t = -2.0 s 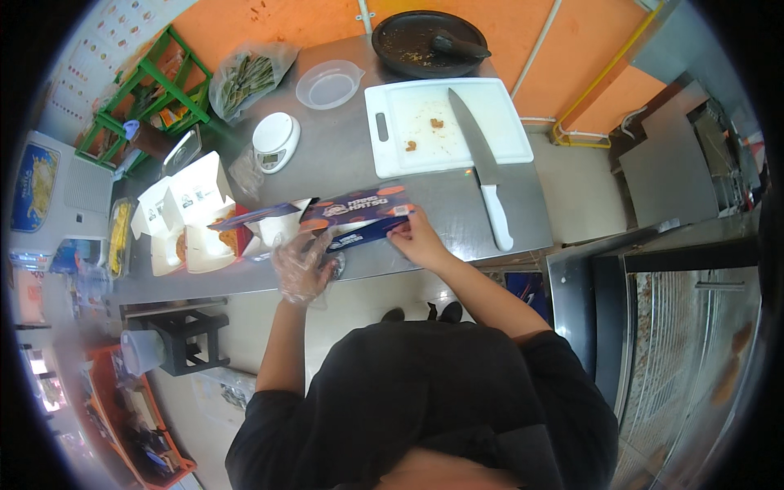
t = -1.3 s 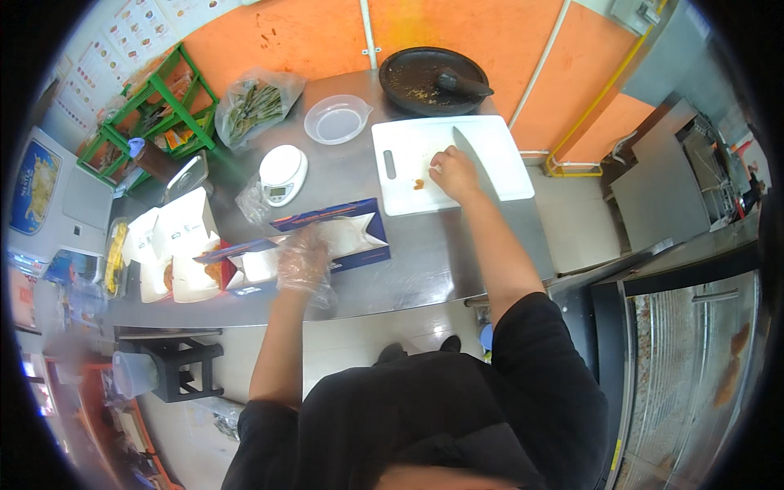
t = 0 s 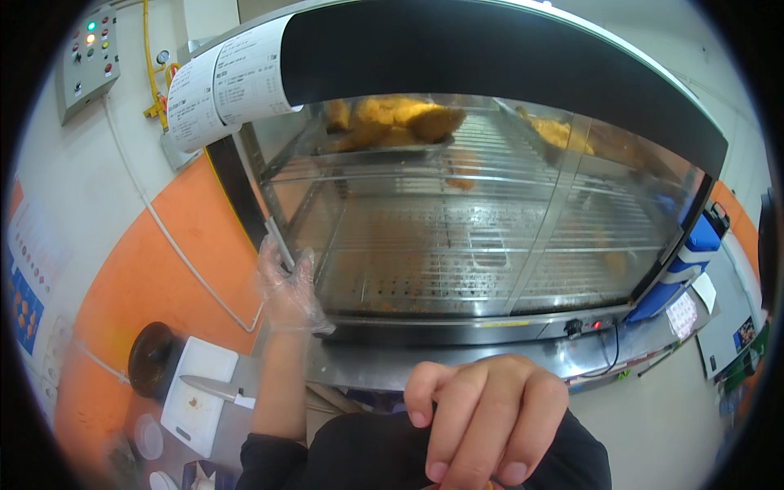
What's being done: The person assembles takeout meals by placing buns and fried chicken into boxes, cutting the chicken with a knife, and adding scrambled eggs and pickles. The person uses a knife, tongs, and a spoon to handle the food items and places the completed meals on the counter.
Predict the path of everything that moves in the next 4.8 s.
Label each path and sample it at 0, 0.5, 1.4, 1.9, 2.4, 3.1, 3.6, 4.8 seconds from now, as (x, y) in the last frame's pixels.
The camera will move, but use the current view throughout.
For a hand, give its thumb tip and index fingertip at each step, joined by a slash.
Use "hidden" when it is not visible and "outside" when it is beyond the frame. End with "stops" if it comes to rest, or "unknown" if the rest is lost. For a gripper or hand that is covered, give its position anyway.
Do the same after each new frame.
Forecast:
sliding glass warmer door: (410, 214) (440, 206) (583, 211) (587, 211) (475, 268) (288, 270) stops
large white-handled knife: (223, 391) (223, 391) (223, 391) (223, 391) (223, 391) (230, 383) (246, 388) (231, 381)
oval breaded chicken cutlet: hidden hidden (360, 128) (324, 138) (209, 345) (192, 418) (200, 436) (196, 377)
left hand: (304, 263)/(273, 242) (360, 261)/(326, 245) (354, 152)/(354, 119) (306, 163)/(314, 114) (203, 355)/(206, 339) (193, 417)/(196, 420) (215, 436)/(213, 441) (193, 355)/(194, 356)
right hand: (513, 487)/(510, 473) (469, 313)/(487, 267) (515, 265)/(533, 237) (509, 270)/(524, 243) (430, 270)/(426, 248) (261, 398)/(244, 379) (265, 391)/(257, 394) (256, 386)/(235, 376)

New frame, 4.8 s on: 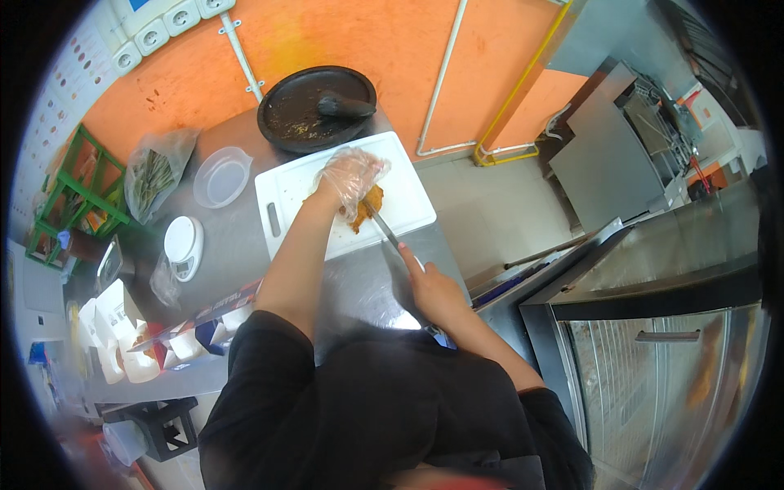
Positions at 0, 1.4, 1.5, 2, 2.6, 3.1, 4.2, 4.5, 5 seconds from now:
large white-handled knife: (386, 230) (395, 227) (396, 224) (392, 228) (388, 227) (384, 227) (384, 217) (386, 222) (375, 217)
left hand: (377, 168)/(373, 164) (375, 179)/(374, 173) (374, 174)/(372, 170) (369, 173)/(357, 178) (363, 175)/(361, 168) (358, 165)/(349, 163) (360, 170)/(354, 162) (364, 174)/(360, 159) (354, 176)/(350, 166)
right hand: (414, 281)/(405, 246) (424, 277)/(403, 242) (431, 270)/(408, 236) (428, 277)/(403, 239) (426, 280)/(403, 245) (426, 278)/(400, 243) (420, 259)/(398, 225) (414, 262)/(395, 226) (407, 257)/(383, 223)

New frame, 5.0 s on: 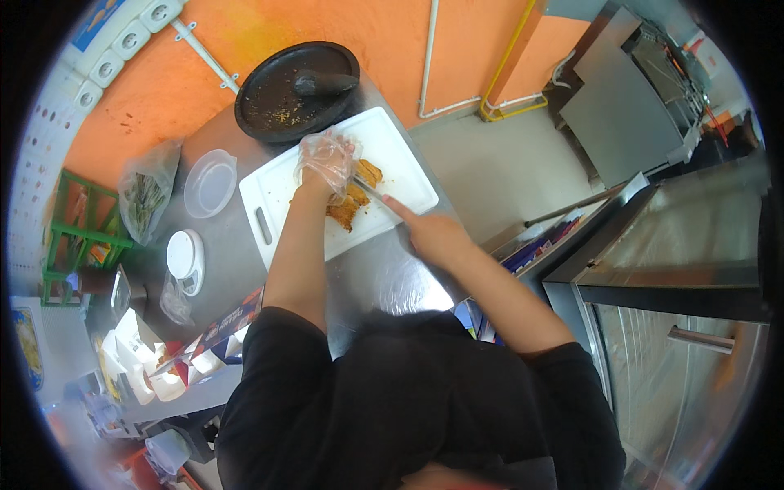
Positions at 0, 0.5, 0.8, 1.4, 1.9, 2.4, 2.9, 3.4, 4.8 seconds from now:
large white-handled knife: (377, 196) (367, 217) (370, 218) (364, 219) (362, 225) (460, 190) (455, 236) (391, 173) (397, 186)
oval breaded chicken cutlet: (354, 195) (354, 195) (354, 195) (354, 195) (354, 195) (359, 184) (356, 187) (346, 197) (264, 316)
left hand: (351, 153)/(347, 141) (346, 161)/(337, 165) (349, 166)/(345, 155) (337, 168)/(330, 152) (335, 174)/(333, 158) (334, 234)/(358, 175) (351, 211)/(352, 170) (370, 209)/(336, 184) (281, 322)/(262, 310)
right hand: (419, 235)/(388, 201) (414, 265)/(380, 228) (411, 259)/(380, 223) (411, 261)/(374, 227) (407, 262)/(374, 231) (481, 264)/(486, 217) (482, 296)/(488, 253) (434, 217)/(410, 197) (308, 287)/(280, 281)

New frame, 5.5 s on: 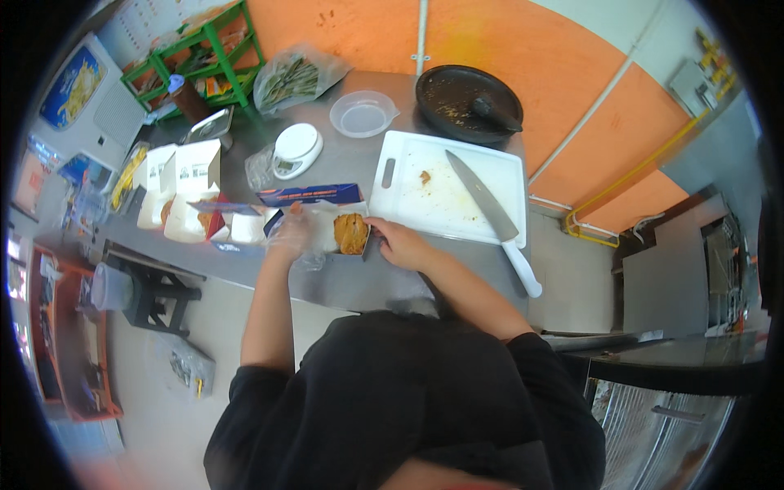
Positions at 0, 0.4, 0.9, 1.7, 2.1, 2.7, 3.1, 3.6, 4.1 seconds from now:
sliding glass warmer door: (649, 447) (649, 447) outside hidden hidden hidden outside (632, 481) (632, 481)
long breaded chicken cutlet: hidden hidden hidden hidden hidden (646, 473) (508, 316) (429, 211) (456, 180)
left hand: (306, 219)/(300, 212) (335, 226)/(344, 220) (642, 360)/(664, 346) unknown
right hand: (384, 244)/(367, 221) (561, 286)/(568, 273) (634, 425)/(638, 428) outside outside outside (606, 447)/(647, 453) (577, 359)/(604, 357) (506, 278)/(518, 258)

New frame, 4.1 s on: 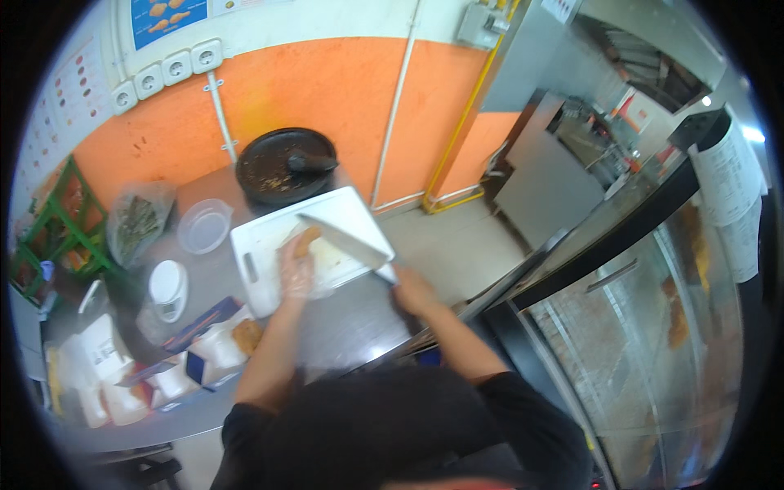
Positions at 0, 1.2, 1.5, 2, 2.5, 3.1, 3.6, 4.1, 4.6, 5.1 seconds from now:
large white-handled knife: (365, 254) (346, 263) (357, 241) (360, 247) (347, 247) (344, 269) (341, 264) (334, 272) (336, 273) (361, 259)
long breaded chicken cutlet: (305, 241) (325, 243) stops
left hand: (306, 257)/(301, 235) (318, 227)/(312, 214) (327, 202)/(324, 199) (333, 214)/(330, 211) (321, 220)/(319, 218) (318, 232)/(310, 226) (313, 230)/(309, 220) (304, 233)/(296, 223) (304, 237)/(299, 226) (313, 264)/(301, 206)
right hand: (398, 289)/(396, 267) (379, 295)/(363, 269) (388, 280)/(373, 251) (384, 279)/(370, 253) (381, 283)/(364, 258) (380, 298)/(361, 270) (378, 290)/(358, 265) (373, 302)/(351, 277) (374, 305)/(352, 279) (400, 307)/(396, 275)

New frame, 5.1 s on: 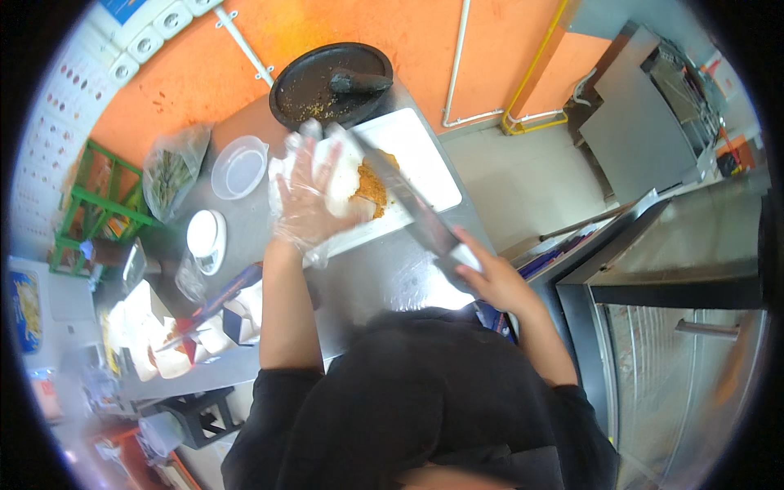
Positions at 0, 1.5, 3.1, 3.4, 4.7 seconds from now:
large white-handled knife: (416, 208) (414, 184) (419, 181) stops
long breaded chicken cutlet: (372, 186) (375, 190) (220, 326) (228, 323) (220, 342)
left hand: (360, 209)/(341, 141) (380, 200)/(356, 183) (238, 324)/(209, 316) (240, 317)/(217, 308) (196, 331)/(196, 329)
right hand: (460, 269)/(460, 228) (468, 261)/(468, 243) (260, 310)/(251, 309) (258, 310)/(248, 307) (254, 366)/(251, 346)

